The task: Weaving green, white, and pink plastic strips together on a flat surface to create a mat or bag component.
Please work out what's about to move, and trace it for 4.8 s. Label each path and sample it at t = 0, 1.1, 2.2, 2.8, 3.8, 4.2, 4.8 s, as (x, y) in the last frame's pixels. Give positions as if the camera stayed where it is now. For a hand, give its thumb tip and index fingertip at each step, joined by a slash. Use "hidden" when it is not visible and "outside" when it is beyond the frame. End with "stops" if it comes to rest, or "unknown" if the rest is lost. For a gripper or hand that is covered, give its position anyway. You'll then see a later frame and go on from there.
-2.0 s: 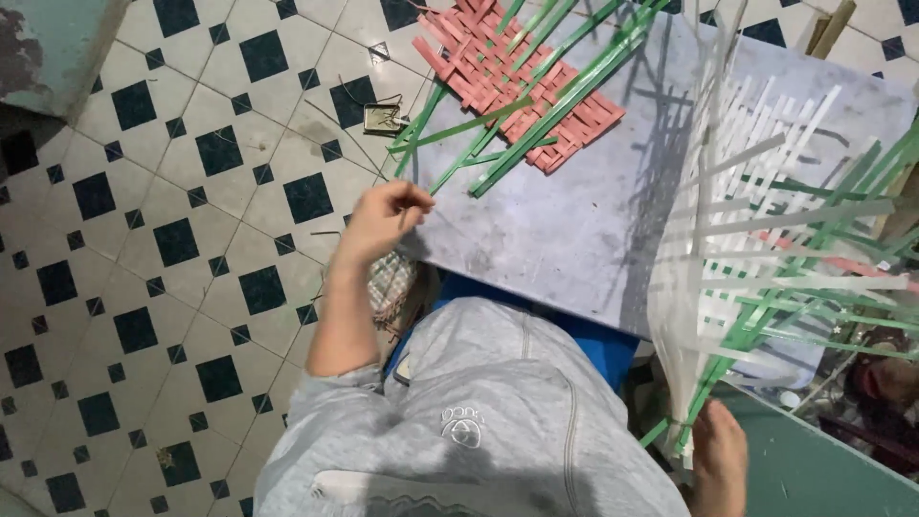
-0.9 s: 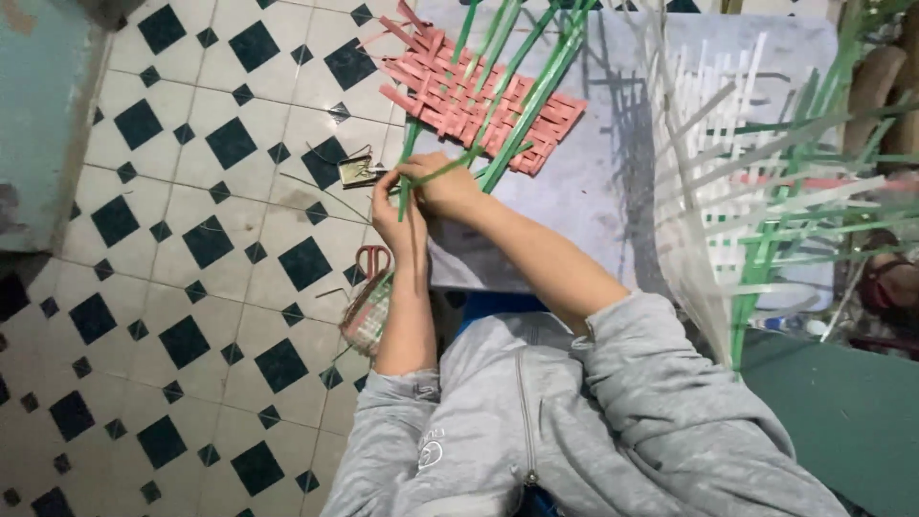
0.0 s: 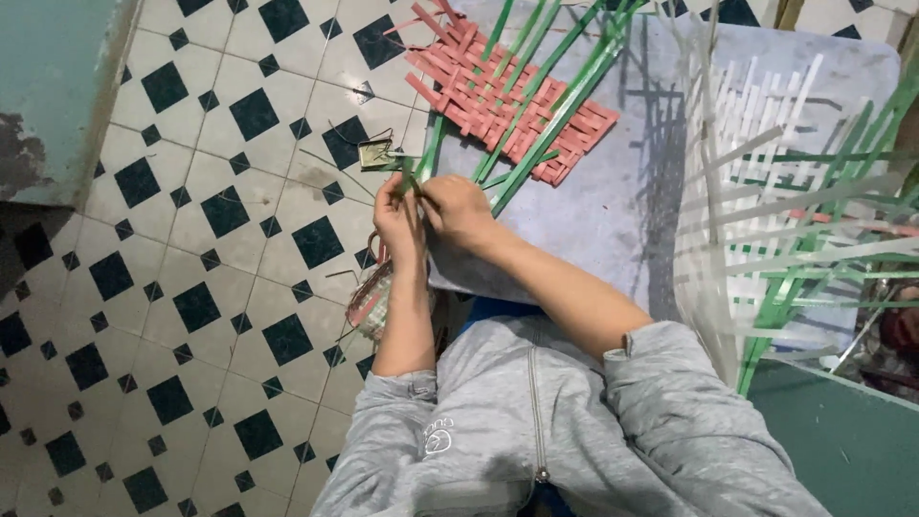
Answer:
white and green woven plastic piece: (747, 208) (747, 208) (747, 208) (747, 208) (747, 208) (747, 208) (749, 183)
long green plastic strip: (432, 146) (493, 222) outside outside (918, 448) outside outside
left hand: (412, 190)/(402, 176) (461, 250)/(449, 227) (757, 353)/(754, 352) (761, 347)/(764, 354) (808, 431)/(772, 417) (798, 383)/(819, 344) (711, 305)/(695, 277)
right hand: (420, 195)/(423, 198) (555, 321)/(549, 296) (762, 378)/(765, 381) (788, 369)/(785, 370) (769, 419)/(759, 417) outside outside

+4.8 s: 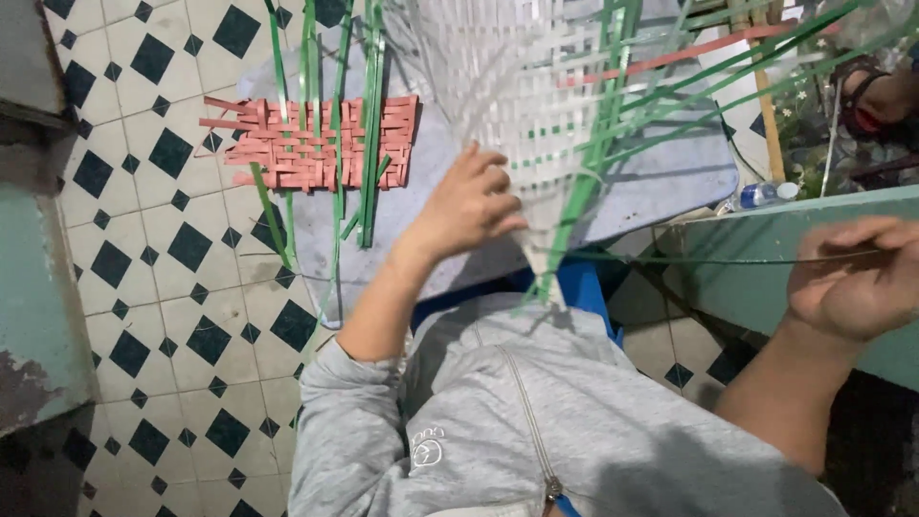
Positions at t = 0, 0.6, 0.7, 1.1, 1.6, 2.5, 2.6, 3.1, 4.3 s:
white and green woven plastic piece: (524, 101) (493, 111) (495, 110) (503, 91) (497, 78) (528, 75) (530, 74) (532, 46) (502, 67)
long green plastic strip: (775, 261) (760, 244) (758, 232) (761, 215) (794, 147) (686, 31) (684, 24) (673, 55) (580, 54)
left hand: (529, 228)/(509, 210) (482, 228)/(490, 220) (507, 247)/(497, 221) (545, 254)/(525, 237) (554, 271)/(548, 266) (525, 270)/(511, 246) (525, 270)/(510, 242) (508, 215)/(508, 214) (548, 188)/(566, 165)
right hand: (907, 237)/(868, 239) (902, 266)/(843, 235) (861, 228)/(816, 229) (742, 201)/(754, 189) (670, 172)/(672, 169) (630, 115)/(621, 128) (627, 114)/(616, 122) (623, 122)/(605, 127) (577, 124)/(565, 130)

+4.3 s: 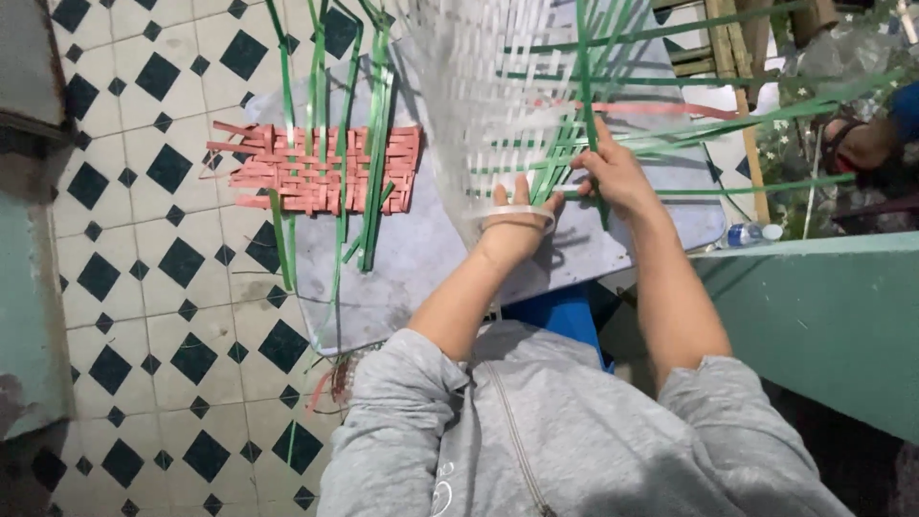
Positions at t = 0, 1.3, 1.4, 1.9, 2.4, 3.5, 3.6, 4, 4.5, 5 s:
white and green woven plastic piece: (510, 101) (523, 154) (520, 153) (514, 158) (510, 169) (508, 179) (508, 179) (526, 176) (531, 182) (544, 189)
long green plastic strip: (587, 93) (640, 164) (659, 175) (667, 218) (650, 204) (640, 207) (646, 211) (627, 200) (631, 199) (617, 210)
left hand: (550, 217)/(568, 196) (509, 224)/(540, 220) (518, 238)/(538, 225) (534, 262)/(542, 224) (451, 281)/(443, 269) (500, 341)/(494, 310) (499, 341)/(494, 311) (498, 343)/(493, 315) (499, 345)/(496, 317) (502, 348)/(502, 317)
right hand: (582, 158)/(570, 163) (627, 195)/(608, 199) (639, 201)/(618, 201) (628, 218)/(606, 215) (578, 228)/(570, 226) (556, 253)/(556, 248) (564, 248)/(563, 243) (556, 249)/(556, 242) (557, 236)/(562, 235) (522, 289)/(529, 287)

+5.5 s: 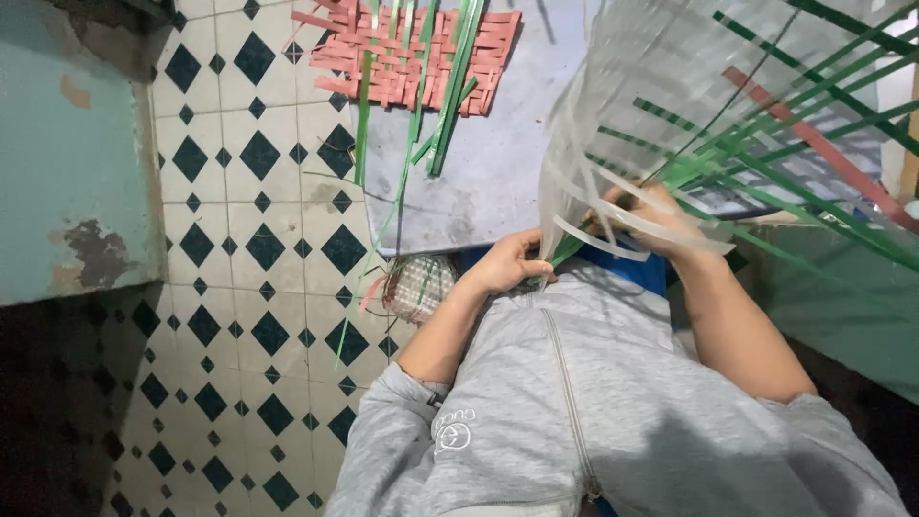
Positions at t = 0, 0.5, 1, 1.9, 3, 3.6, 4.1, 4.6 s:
white and green woven plastic piece: (653, 103) (665, 104) (671, 102) (668, 105) (627, 105) (604, 93) (597, 86) (595, 90)
long green plastic strip: (747, 148) (737, 156) (722, 143) (765, 132) (807, 240) (813, 273) (774, 213) (758, 202)
left hand: (555, 267)/(564, 238) (559, 268)/(564, 243) (561, 270)/(566, 240) (560, 272)/(566, 234) (550, 256)/(557, 246) stops
right hand: (585, 231)/(593, 219) (586, 228)/(599, 225) (597, 203)/(598, 197) (659, 177)/(656, 178) (762, 229)/(763, 231) (804, 257)/(809, 252) (732, 208)/(735, 203) (625, 233)/(631, 228)

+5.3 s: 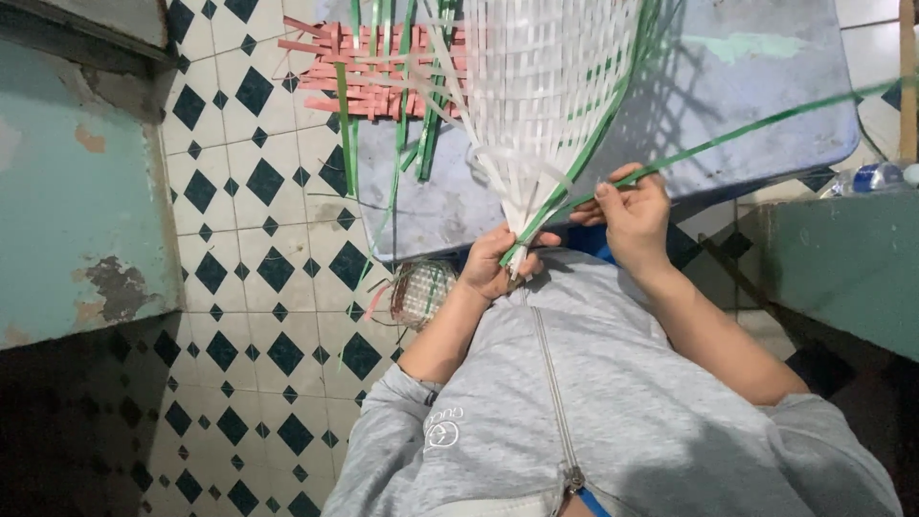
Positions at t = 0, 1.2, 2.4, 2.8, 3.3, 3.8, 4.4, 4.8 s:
white and green woven plastic piece: (543, 79) (563, 84) (560, 92) (520, 93) (511, 96) (516, 91) (508, 95) (500, 97)
long green plastic strip: (711, 145) (669, 120) (672, 115) (594, 136) (620, 93) (635, 91) (671, 101) (647, 114)
left hand: (512, 236)/(533, 217) (520, 239)/(534, 227) (559, 270)/(553, 235) (542, 263)/(547, 243) (525, 259)/(531, 254) (527, 253)/(541, 243) (514, 253)/(538, 243) (507, 255)/(543, 221)
right hand: (601, 185)/(611, 175) (567, 211)/(568, 216) (583, 224)/(580, 241) (565, 196)/(568, 225) (567, 170)/(566, 193) (599, 165)/(601, 148) (602, 142)/(591, 161) (572, 167)/(562, 185)

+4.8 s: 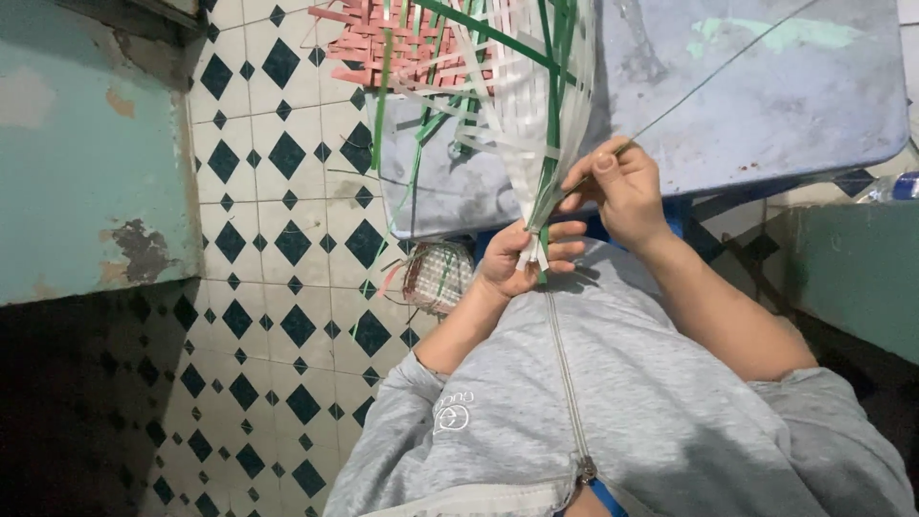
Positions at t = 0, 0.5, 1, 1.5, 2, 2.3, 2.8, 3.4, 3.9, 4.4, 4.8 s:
white and green woven plastic piece: (534, 72) (544, 70) (552, 79) (551, 78) (549, 69) (583, 44) (637, 52) (634, 52) (653, 47) (662, 33) (667, 45)
long green plastic strip: (689, 95) (654, 66) (670, 93) (667, 93) (672, 74) (771, 68) (794, 102) (785, 108) (808, 106) (838, 148) (808, 155)
left hand: (528, 236)/(568, 204) (535, 240)/(567, 203) (551, 245)/(576, 208) (548, 248)/(574, 212) (555, 242)/(576, 214) (582, 236)/(592, 209) (597, 227)/(611, 218) (611, 227)/(603, 241) (586, 215)/(563, 201) (642, 203)/(664, 161) (642, 169)/(652, 167)
right hand: (604, 148)/(591, 167) (563, 156)/(559, 182) (571, 175)/(570, 191) (575, 174)/(579, 188) (576, 170)/(580, 182) (685, 115)/(689, 107) (731, 91)/(715, 120) (714, 120)/(697, 133) (713, 136)/(705, 135) (689, 153)/(689, 163) (672, 162)/(672, 177)

